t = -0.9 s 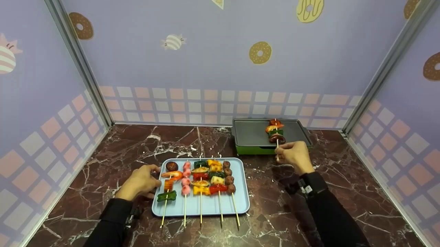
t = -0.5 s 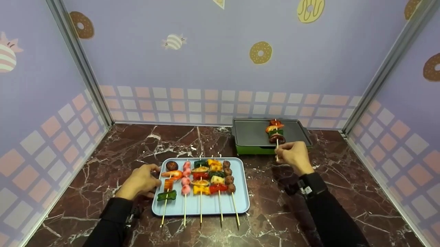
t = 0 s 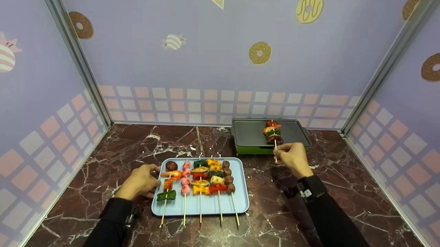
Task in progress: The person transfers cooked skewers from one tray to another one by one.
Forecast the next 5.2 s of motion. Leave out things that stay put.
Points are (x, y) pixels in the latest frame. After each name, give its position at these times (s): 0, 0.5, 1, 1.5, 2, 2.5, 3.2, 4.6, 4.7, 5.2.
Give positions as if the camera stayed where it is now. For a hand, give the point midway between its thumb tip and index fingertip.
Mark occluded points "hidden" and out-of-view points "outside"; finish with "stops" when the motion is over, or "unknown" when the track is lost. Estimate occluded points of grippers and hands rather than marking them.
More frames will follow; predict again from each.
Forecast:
mixed shrimp and vegetable skewer: (274, 136) (270, 137) (266, 139) (260, 145) (254, 153) (250, 160) (246, 168) (241, 181) stops
right hand: (273, 147) (270, 150) (266, 155) (261, 162) (256, 172) (253, 180) (249, 190) (243, 201) stops

